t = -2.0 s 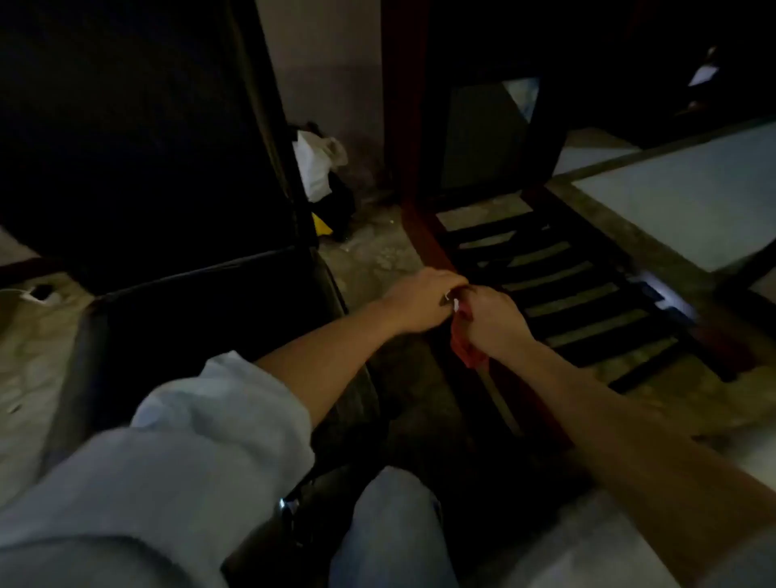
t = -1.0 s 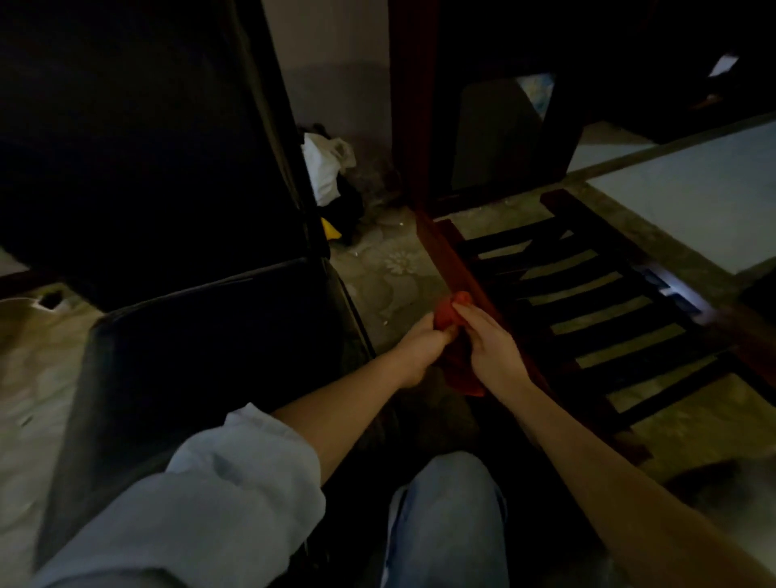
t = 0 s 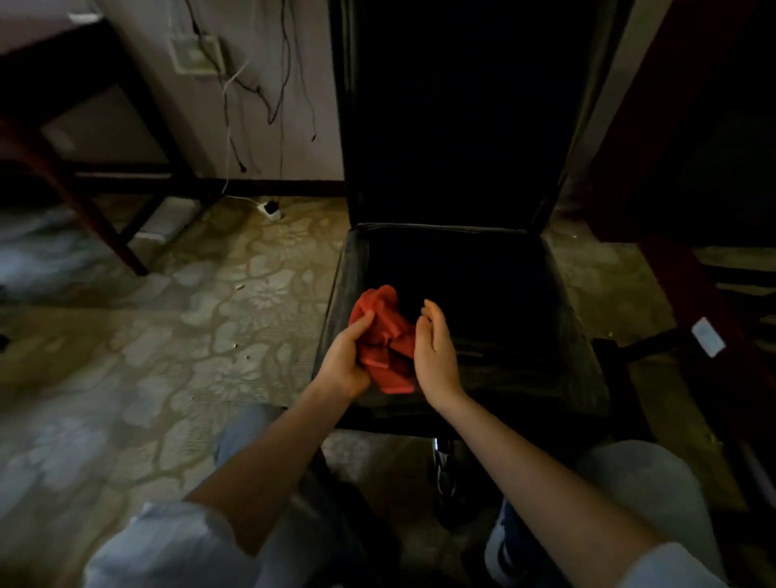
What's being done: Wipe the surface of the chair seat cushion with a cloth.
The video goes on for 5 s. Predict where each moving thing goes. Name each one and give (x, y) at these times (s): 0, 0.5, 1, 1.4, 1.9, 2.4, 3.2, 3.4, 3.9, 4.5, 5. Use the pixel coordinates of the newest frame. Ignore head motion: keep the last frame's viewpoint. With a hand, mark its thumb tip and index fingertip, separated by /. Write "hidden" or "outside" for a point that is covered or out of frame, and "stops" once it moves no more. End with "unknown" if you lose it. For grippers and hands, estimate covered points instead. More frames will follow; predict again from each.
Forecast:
red cloth: (384, 339) (327, 349) (317, 356) (343, 389) (309, 366) (312, 315) (332, 336) (307, 312) (315, 307) (307, 286) (315, 316)
left hand: (377, 317)/(394, 316) (307, 328)/(332, 330) (307, 337)/(309, 333) (337, 359)/(345, 367) (297, 350)/(294, 350) (290, 291)/(309, 293) (343, 325)/(337, 324) (303, 295)/(298, 297) (324, 310)/(324, 302) (312, 279)/(309, 276) (328, 301)/(324, 302)
right hand: (419, 316)/(422, 299) (369, 377)/(378, 346) (394, 392)/(399, 360) (423, 378)/(433, 375) (376, 327)/(375, 311) (354, 320)/(351, 300) (352, 310)/(353, 293) stops

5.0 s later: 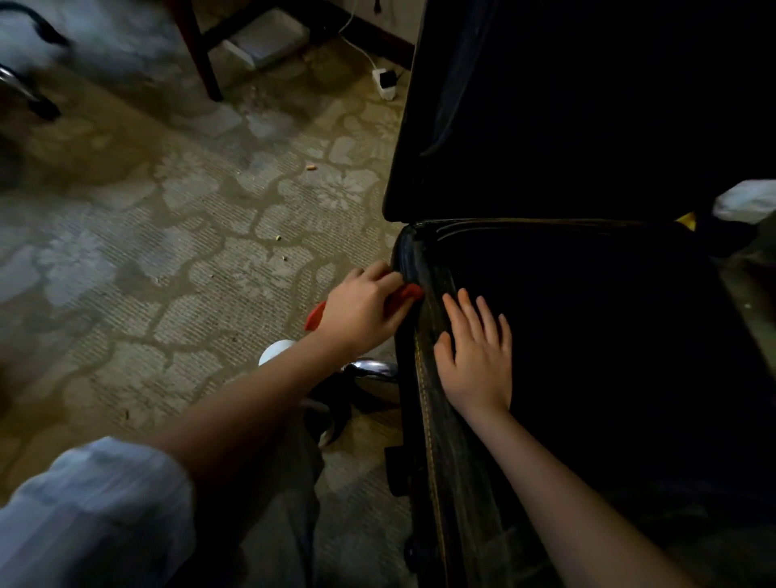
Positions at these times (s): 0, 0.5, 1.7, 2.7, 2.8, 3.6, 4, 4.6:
red cloth: (382, 303) (389, 308) (413, 230) (374, 295) (368, 301) (390, 368) (397, 354) (378, 380)
black leather swivel chair: (576, 370) (576, 368) (586, 369) (582, 373) (584, 371) (586, 375) (591, 381) (592, 384)
left hand: (412, 294)/(404, 285) (414, 306)/(411, 296) (438, 222)/(425, 203) (390, 276)/(387, 253) (394, 287)/(388, 269) (412, 362)/(421, 355) (417, 353)/(420, 345) (381, 351)/(383, 342)
right hand: (444, 331)/(450, 299) (445, 334)/(449, 302) (500, 325)/(502, 294) (498, 335)/(500, 299) (497, 333)/(501, 299) (498, 334)/(504, 301) (486, 401)/(488, 347) (487, 402)/(489, 346)

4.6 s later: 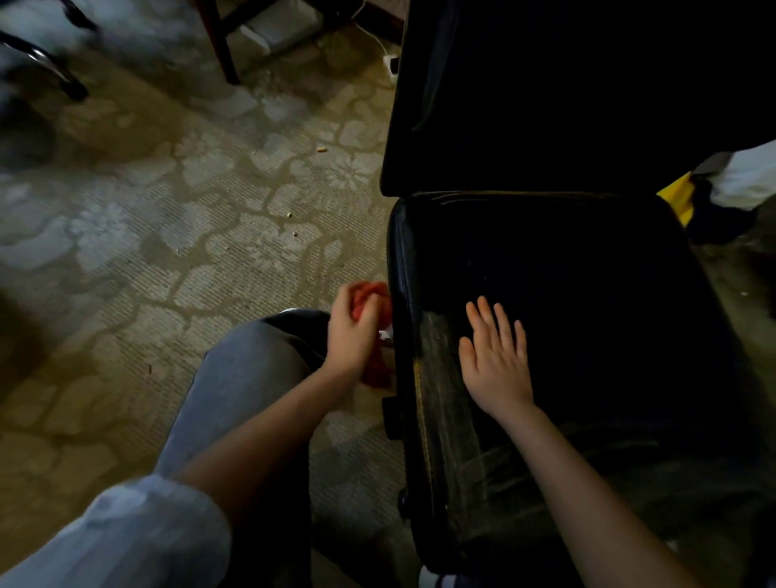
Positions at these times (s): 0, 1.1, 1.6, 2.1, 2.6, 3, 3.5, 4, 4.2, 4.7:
red cloth: (372, 321) (382, 385) (395, 386) (397, 374) (409, 415) (399, 365) (403, 405) (378, 336) (368, 366) (366, 365)
black leather swivel chair: (558, 327) (560, 334) (563, 340) (570, 347) (563, 343) (560, 341) (561, 340) (555, 334) (557, 335) (564, 344)
left hand: (376, 298)/(378, 288) (383, 366)/(395, 349) (404, 383)/(408, 357) (414, 371)/(410, 354) (434, 419)/(435, 400) (416, 360)/(417, 344) (426, 408)/(429, 388) (381, 334)/(389, 314) (375, 362)/(382, 340) (371, 359)/(381, 343)
right hand: (466, 341)/(473, 299) (465, 332)/(473, 295) (468, 360)/(475, 321) (472, 404)/(472, 360) (467, 412)/(469, 367) (466, 412)/(468, 366) (459, 400)/(463, 359) (433, 351)/(449, 317) (430, 340)/(448, 307) (429, 339)/(448, 307)

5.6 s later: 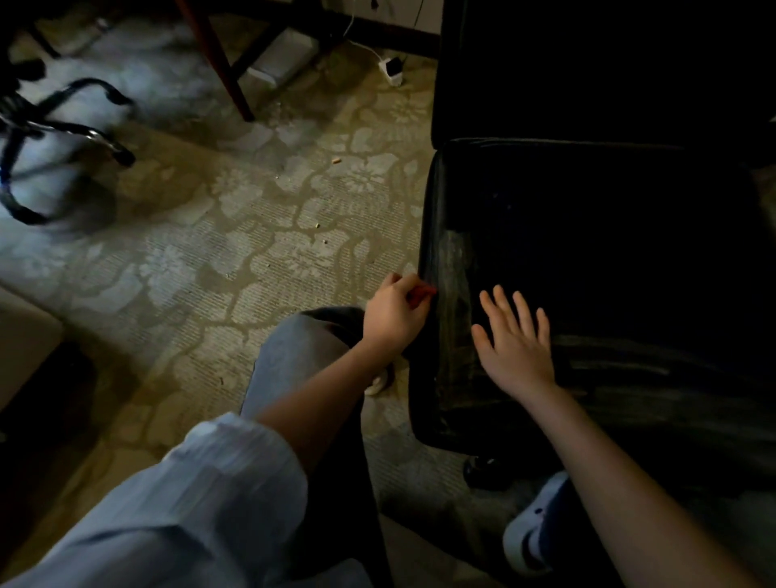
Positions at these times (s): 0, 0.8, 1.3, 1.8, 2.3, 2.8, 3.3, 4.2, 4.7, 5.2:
red cloth: (415, 297) (418, 302) (427, 418) (438, 377) (434, 227) (467, 256) (446, 221) (439, 212) (470, 252) (436, 166)
black leather swivel chair: (600, 279) (607, 283) (617, 285) (621, 293) (616, 281) (600, 283) (601, 278) (604, 274) (602, 277) (593, 283)
left hand: (429, 292)/(424, 287) (432, 301)/(434, 291) (443, 422)/(442, 415) (453, 380)/(459, 370) (443, 226)/(432, 209) (523, 264)/(520, 247) (472, 218)/(458, 203) (452, 209)/(448, 186) (507, 265)/(515, 244) (457, 155)/(444, 136)
right hand: (476, 321)/(485, 287) (480, 326)/(488, 291) (486, 331)/(492, 296) (506, 339)/(518, 302) (519, 293)/(527, 261) (519, 300)/(525, 282) (522, 295)/(524, 263) (523, 292)/(538, 260) (520, 294)/(545, 257) (543, 249)/(548, 223)

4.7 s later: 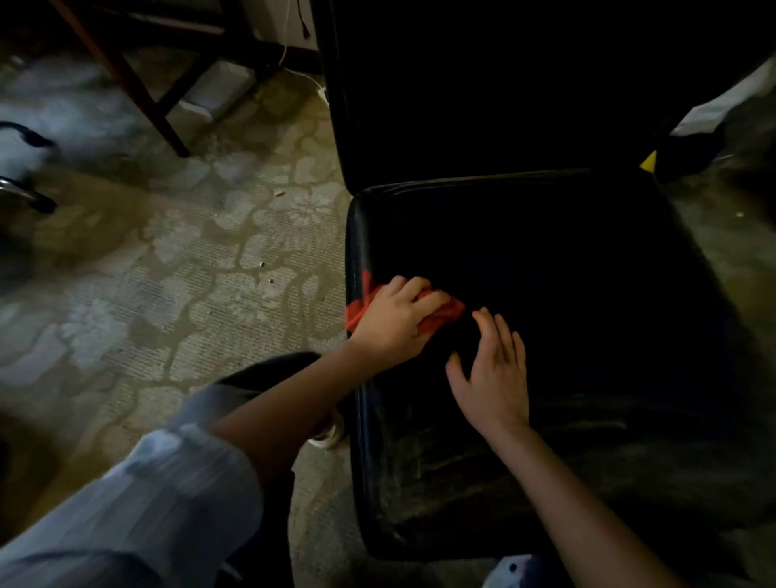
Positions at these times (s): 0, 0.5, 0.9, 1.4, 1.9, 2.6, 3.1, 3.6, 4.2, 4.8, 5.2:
red cloth: (398, 308) (359, 211) (403, 247) (372, 216) (387, 309) (415, 312) (363, 287) (329, 354) (367, 398) (388, 362) (313, 381)
left hand: (437, 320)/(444, 295) (379, 199)/(365, 178) (451, 241)/(446, 231) (402, 201)/(389, 174) (427, 320)/(439, 301) (462, 326)/(472, 300) (388, 279)/(386, 264) (362, 347)/(368, 328) (414, 413)/(430, 383) (436, 368)/(444, 341) (344, 374)/(345, 344)
right hand: (452, 353)/(475, 310) (472, 300)/(479, 266) (470, 298)/(478, 268) (472, 298)/(479, 264) (481, 301)/(484, 268) (483, 343)/(484, 312) (425, 394)/(465, 322) (426, 394)/(465, 321) (429, 424)/(459, 325) (427, 411)/(479, 323) (418, 445)/(457, 357)

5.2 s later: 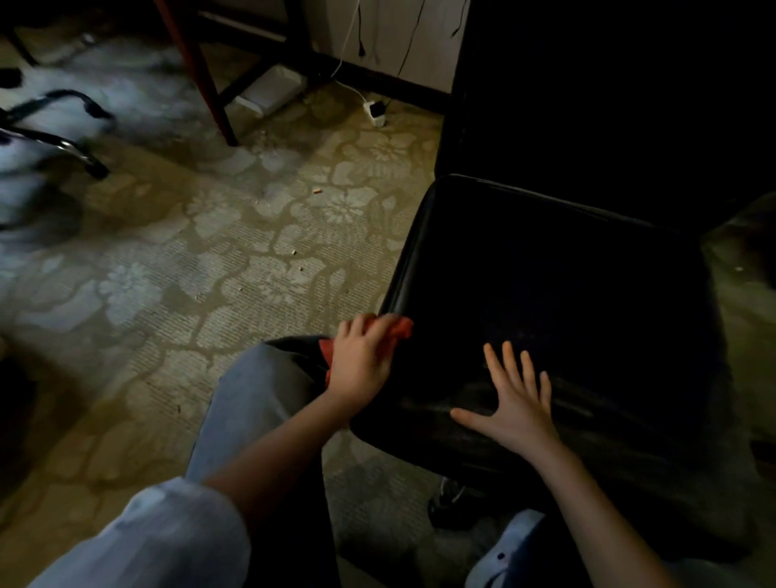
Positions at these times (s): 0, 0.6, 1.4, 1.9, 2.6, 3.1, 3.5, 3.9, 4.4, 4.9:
red cloth: (364, 342) (414, 375) (379, 373) (320, 342) (349, 325) (397, 350) (364, 314) (417, 325) (396, 330) (474, 311)
black leather swivel chair: (552, 327) (549, 337) (541, 332) (538, 332) (529, 324) (542, 318) (541, 312) (544, 320) (540, 324) (555, 336)
left hand: (393, 339)/(393, 316) (457, 392)/(468, 366) (413, 370)/(419, 337) (335, 343)/(322, 327) (357, 332)/(347, 308) (430, 347)/(436, 321) (382, 314)/(383, 290) (459, 337)/(470, 325) (430, 336)/(437, 317) (517, 330)/(540, 309)
right hand: (450, 406)/(489, 339) (452, 405)/(486, 342) (429, 408)/(470, 342) (417, 396)/(465, 334) (439, 380)/(470, 318) (429, 372)/(466, 309) (425, 367)/(464, 302) (435, 374)/(489, 309) (442, 386)/(493, 316) (501, 406)/(541, 332)

